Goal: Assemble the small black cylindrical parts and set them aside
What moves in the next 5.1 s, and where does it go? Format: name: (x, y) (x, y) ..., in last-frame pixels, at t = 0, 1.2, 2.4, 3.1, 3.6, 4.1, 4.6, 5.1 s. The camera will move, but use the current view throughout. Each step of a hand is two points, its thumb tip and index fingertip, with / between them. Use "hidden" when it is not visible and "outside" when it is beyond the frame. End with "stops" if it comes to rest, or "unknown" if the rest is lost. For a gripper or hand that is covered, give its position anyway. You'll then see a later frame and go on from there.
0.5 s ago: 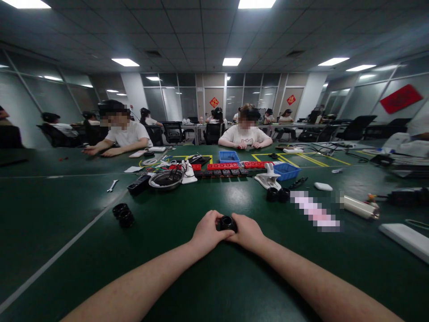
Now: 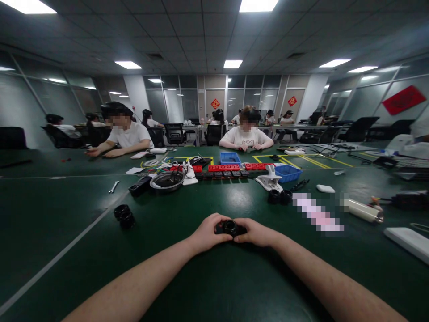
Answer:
black cylindrical housing: (229, 229) (227, 227) (226, 223) (224, 222) stops
black threaded ring: (229, 226) (228, 225) (226, 221) stops
left hand: (232, 238)/(233, 223) (232, 237)/(227, 221) (232, 231)/(227, 218) (232, 230)/(227, 217) (229, 232)/(229, 218) (227, 227)/(224, 216) (225, 231)/(226, 214) (227, 231)/(224, 214)
right hand: (235, 242)/(227, 230) (229, 240)/(234, 229) (227, 236)/(235, 230) unknown

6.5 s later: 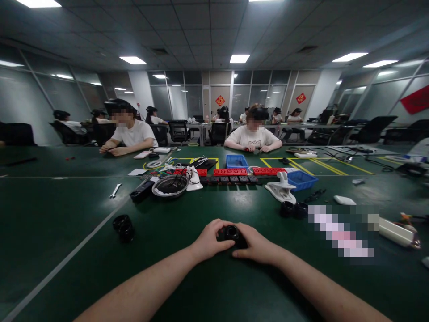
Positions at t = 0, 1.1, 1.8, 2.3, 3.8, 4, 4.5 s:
right hand: (235, 255)/(229, 229) (236, 251)/(228, 229) (231, 249)/(236, 235) (240, 248)/(237, 240) (233, 250)/(233, 229) (239, 252)/(230, 228) (233, 248)/(238, 237)

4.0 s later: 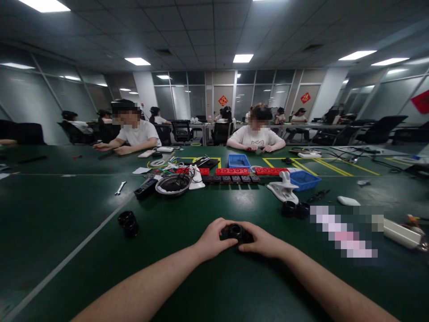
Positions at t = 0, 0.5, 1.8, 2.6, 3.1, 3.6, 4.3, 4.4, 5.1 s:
black cylindrical housing: (235, 233) (235, 233) (234, 234) (235, 233) (235, 233) (233, 233) (227, 230) (226, 228) (235, 249)
black threaded ring: (235, 231) (235, 231) (235, 232) (235, 230) (235, 230) (234, 229) (249, 222) (249, 223) (247, 229)
left hand: (237, 242)/(238, 225) (236, 243)/(234, 227) (238, 244)/(237, 227) (237, 242)/(235, 227) (236, 243)/(238, 226) (238, 245)/(231, 225) (234, 239)/(229, 226) (233, 238)/(228, 225) (236, 262)/(226, 246)
right hand: (240, 250)/(232, 226) (234, 246)/(240, 235) (236, 253)/(235, 232) (235, 254)/(234, 230) (243, 245)/(237, 234) (239, 244)/(242, 228) (244, 227)/(247, 213) (244, 228)/(247, 214) (232, 259)/(235, 242)

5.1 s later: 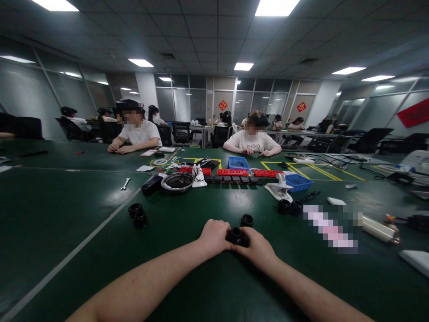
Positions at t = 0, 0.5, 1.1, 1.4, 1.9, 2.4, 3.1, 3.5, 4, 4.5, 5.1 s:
black cylindrical housing: (237, 237) (294, 251) (291, 214) (287, 214) stops
black threaded ring: (247, 221) (247, 221) (247, 221) (247, 221) (247, 221) (251, 225) (304, 206) (294, 209) stops
left hand: (237, 248)/(228, 236) (240, 254)/(236, 237) (237, 239)/(227, 238) (237, 239)/(228, 240) (236, 239)/(227, 240) (237, 238)/(228, 239) (237, 239)/(228, 239) (238, 238)/(229, 239) (238, 239)/(229, 239) (237, 235)/(225, 240) (131, 192)/(126, 208)
right hand: (234, 246)/(237, 232) (288, 254)/(291, 245) (285, 219)/(291, 217) (289, 222)/(296, 231) (251, 214)/(254, 230) (247, 231)/(246, 220) (297, 207)/(303, 200) (290, 211)/(293, 204) (294, 208)/(298, 204) (264, 229)/(276, 242) (260, 231)/(270, 241)

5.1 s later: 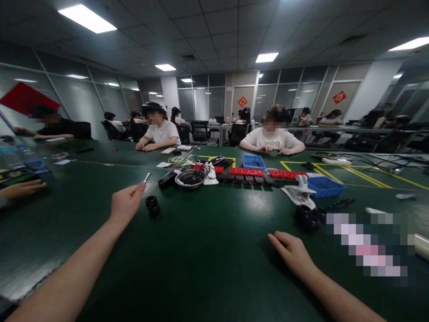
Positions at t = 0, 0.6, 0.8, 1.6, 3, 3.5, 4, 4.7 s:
black cylindrical part with ring: (151, 202) (155, 202) (157, 198) (242, 233) (242, 231) (240, 229) (239, 227) (241, 231)
left hand: (145, 185)/(140, 200) (158, 200)/(152, 201) (162, 195)/(157, 197) (242, 240)/(245, 223) (246, 244)/(242, 219) (244, 241)/(243, 225) (243, 238)/(238, 223) (244, 243)/(244, 227)
right hand: (269, 237)/(281, 250) (270, 236)/(279, 250) (269, 236)/(278, 250) (264, 245)/(262, 231) (239, 243)/(245, 234) (244, 245)/(247, 236) (239, 241)/(244, 225) (242, 245)/(243, 234)

